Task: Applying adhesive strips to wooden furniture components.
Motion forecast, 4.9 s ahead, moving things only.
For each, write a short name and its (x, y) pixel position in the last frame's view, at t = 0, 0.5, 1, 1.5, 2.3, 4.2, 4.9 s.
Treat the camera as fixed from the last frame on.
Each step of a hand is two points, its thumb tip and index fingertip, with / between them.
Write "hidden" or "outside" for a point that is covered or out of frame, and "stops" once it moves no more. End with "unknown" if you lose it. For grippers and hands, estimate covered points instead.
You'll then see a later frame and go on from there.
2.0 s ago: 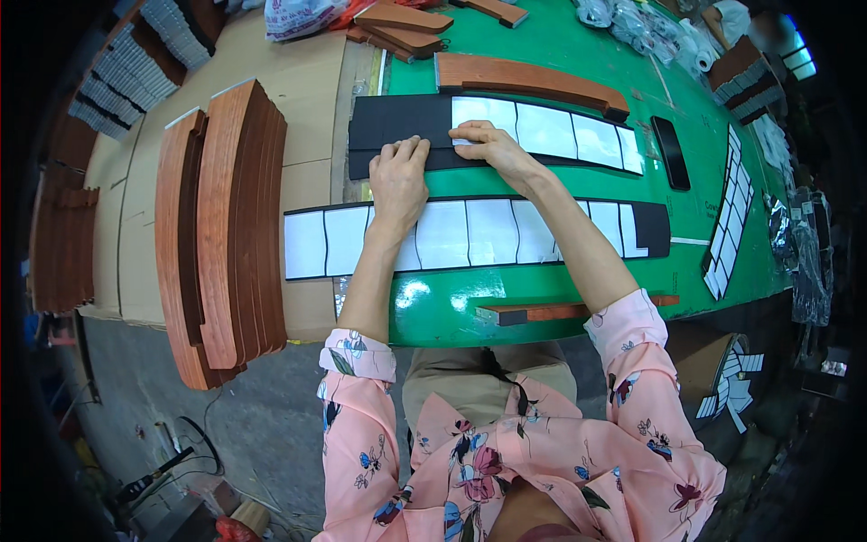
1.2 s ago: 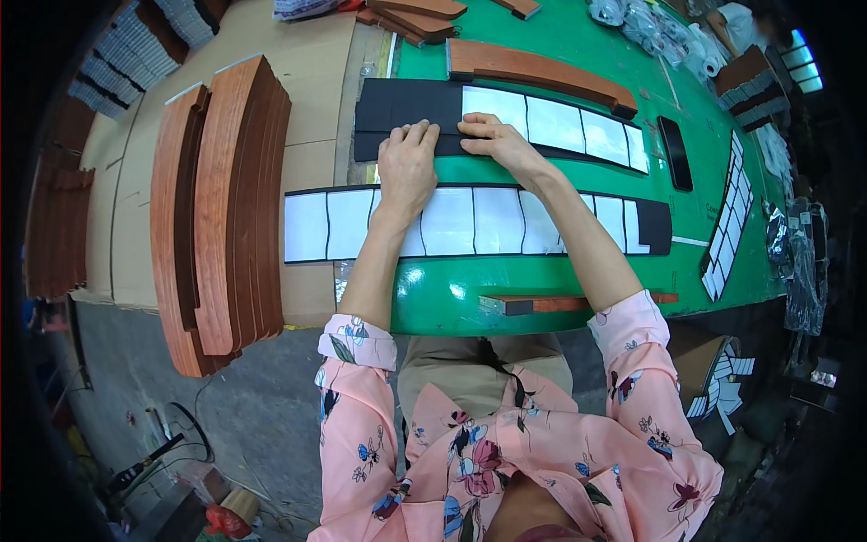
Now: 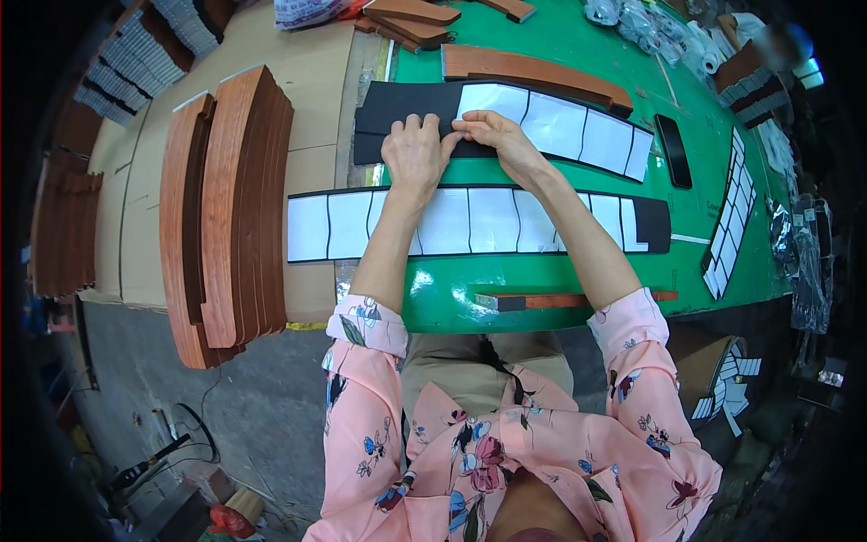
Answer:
curved reddish-brown wooden piece: (572, 299) (572, 299) (572, 299) (572, 299) (578, 290) (509, 289) (513, 288)
small black adhesive pad: hidden (397, 126) (503, 276) (572, 385) (674, 302) (602, 293) (608, 293)
left hand: (454, 137)/(432, 127) (372, 126)/(382, 127) (492, 273)/(489, 261) (569, 381)/(574, 373) (449, 291)/(446, 266) (589, 301)/(591, 287) (594, 299)/(598, 289)
right hand: (472, 128)/(460, 119) (474, 121)/(474, 102) (521, 287)/(502, 274) (577, 399)/(558, 385) (669, 311)/(667, 294) (614, 301)/(615, 288) (614, 300)/(616, 286)

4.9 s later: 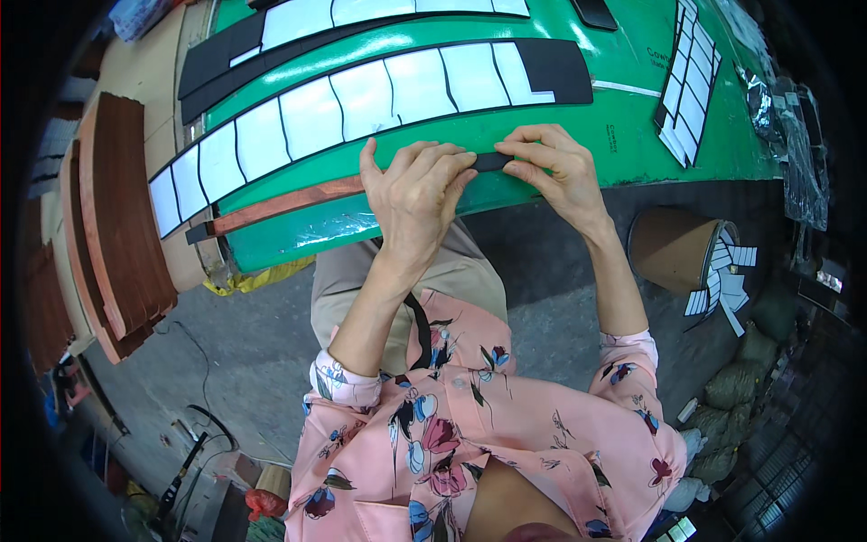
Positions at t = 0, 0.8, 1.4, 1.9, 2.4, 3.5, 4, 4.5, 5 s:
curved reddish-brown wooden piece: (355, 186) (355, 191) (363, 179) (374, 174) (443, 126) (404, 134) stops
curved reddish-brown wooden piece: (73, 244) (73, 244) (73, 244) (73, 244) (73, 244) (263, 107) (370, 207) (402, 176) (366, 183)
left hand: (468, 174)/(468, 159) (467, 185)/(490, 166) (470, 188)/(490, 168) (236, 237)/(212, 219) (156, 245)/(130, 230) (414, 279)/(368, 259) (285, 236)/(243, 204) (322, 217)/(304, 197) (327, 224)/(306, 198)
right hand: (506, 171)/(501, 151) (501, 163)/(499, 152) (523, 138)/(504, 133) (528, 156)/(527, 135) (591, 129)/(597, 111) (297, 261)/(334, 139) (484, 225)/(436, 182) (376, 104)/(368, 86) (271, 44)/(272, 41)

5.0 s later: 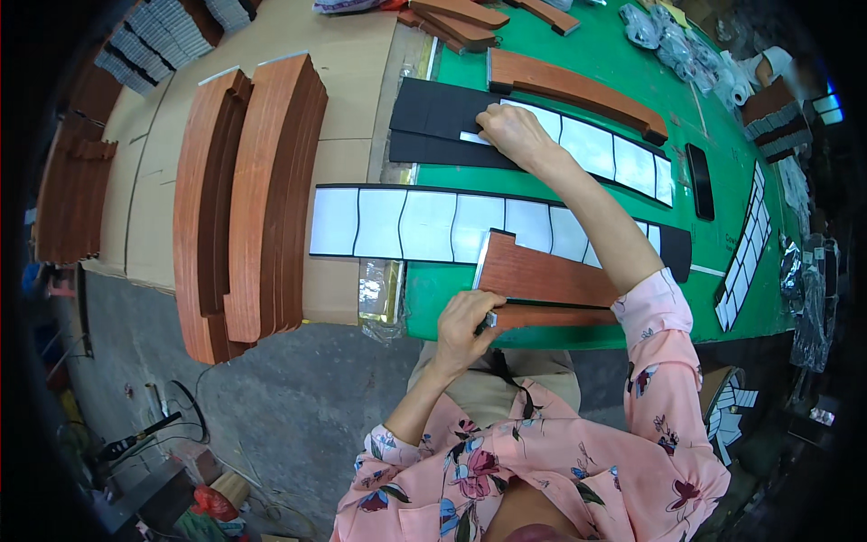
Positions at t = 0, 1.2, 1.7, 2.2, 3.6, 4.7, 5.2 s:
curved reddish-brown wooden piece: (569, 316) (519, 286) (596, 319) (551, 307) (547, 305) (557, 309) (557, 307)
small black adhesive pad: hidden (668, 313) (661, 311) (641, 313) (632, 312) (640, 314) (640, 312)
left hand: (501, 325)/(498, 300) (439, 304)/(436, 284) (579, 329)/(587, 314) (621, 319)/(622, 305) (620, 318)/(623, 305) (625, 318)/(632, 310) (625, 317)/(633, 310)
right hand: (487, 131)/(488, 129) (677, 316)/(658, 305) (662, 319)/(662, 303) (647, 321)/(653, 307) (641, 319)/(644, 306) (646, 320)/(652, 308) (646, 318)/(653, 308)

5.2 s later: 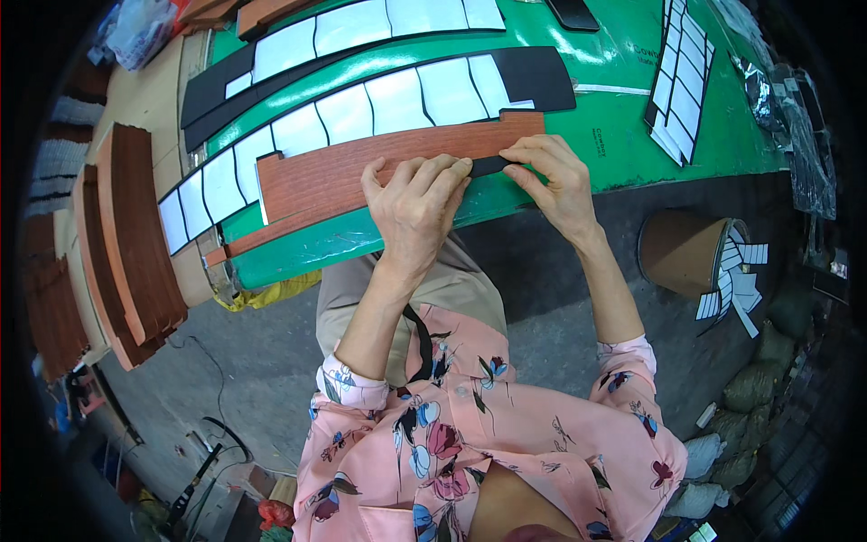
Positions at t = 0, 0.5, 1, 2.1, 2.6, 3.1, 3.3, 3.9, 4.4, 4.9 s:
curved reddish-brown wooden piece: (359, 202) (367, 208) (358, 208) (378, 215) (391, 202) (424, 194) stops
small black adhesive pad: (486, 165) (478, 172) (481, 169) (496, 174) (494, 171) (411, 200) (401, 200) (401, 200) (407, 198) (450, 180)
small black adhesive pad: hidden hidden hidden hidden (332, 208) (283, 248) stops
left hand: (462, 179)/(464, 165) (462, 197)/(474, 171) (471, 193)/(481, 164) (232, 279)/(215, 266) (289, 256)/(268, 240) (292, 256)/(277, 238) (292, 254)/(278, 236) (294, 253)/(278, 237) stops
right hand: (509, 171)/(510, 153) (503, 192)/(495, 172) (514, 176)/(501, 156) (529, 96)/(522, 87) (341, 216)/(331, 200) (292, 257)/(273, 243) (292, 256)/(273, 241) (289, 253)/(272, 239) (293, 254)/(276, 238) (317, 255)/(286, 245)

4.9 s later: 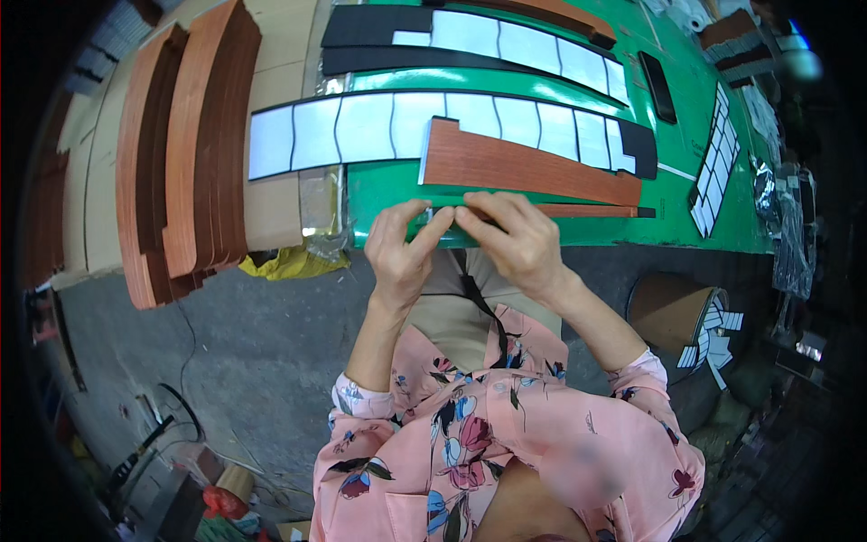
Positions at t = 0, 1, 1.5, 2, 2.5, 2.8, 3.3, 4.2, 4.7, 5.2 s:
curved reddish-brown wooden piece: (555, 210) (533, 211) (534, 212) (522, 192) (538, 168) (529, 164) (537, 167) stops
curved reddish-brown wooden piece: (133, 163) (133, 163) (133, 163) (133, 163) (133, 163) (133, 163) (121, 139) (581, 221) (569, 221) (565, 218)
small black adhesive pad: (446, 213) (433, 215) (434, 217) (418, 186) hidden hidden hidden hidden hidden hidden
left hand: (435, 226)/(446, 209) (424, 221)/(427, 208) (424, 223)/(435, 211) (411, 207)/(397, 178) (431, 136)/(421, 113) (196, 154)/(168, 133) (130, 172)/(105, 165) (449, 223)/(439, 196) (457, 211)/(448, 192) (455, 212)/(450, 192)
right hand: (480, 233)/(463, 213) (653, 218)/(653, 205) (647, 216)/(646, 202) (634, 208)/(637, 192) (644, 186)/(645, 175) (650, 190)/(651, 178) (665, 206)/(666, 192) (586, 234)/(587, 207) (621, 157)/(624, 144) (626, 140)/(622, 134)

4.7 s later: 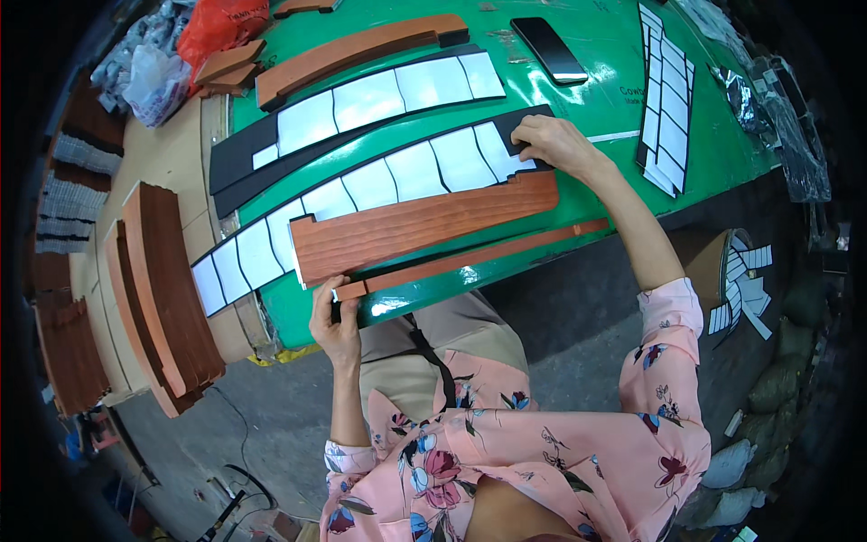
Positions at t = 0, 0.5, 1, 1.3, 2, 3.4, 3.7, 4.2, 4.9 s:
curved reddish-brown wooden piece: (471, 257) (460, 258) (441, 273) (444, 279) (435, 278) (449, 265) (438, 264) (420, 271) (408, 275)
small black adhesive pad: hidden (513, 133) (412, 265) (371, 290) (368, 289) (367, 286) (348, 293) (373, 296) (373, 287)
left hand: (353, 293)/(340, 280) (350, 295)/(339, 281) (366, 297)/(351, 276) (377, 295)/(361, 276) (381, 297)/(365, 277) (351, 297)/(354, 288) (343, 302)/(336, 294) (374, 303)/(364, 296) (374, 296)/(362, 286)
right hand: (524, 155)/(520, 139) (519, 134)/(514, 128) (420, 275)/(409, 255) (376, 301)/(366, 286) (377, 298)/(369, 284) (451, 246)/(437, 226) (460, 135)/(452, 128) (283, 140)/(279, 138) (283, 120)/(285, 119)

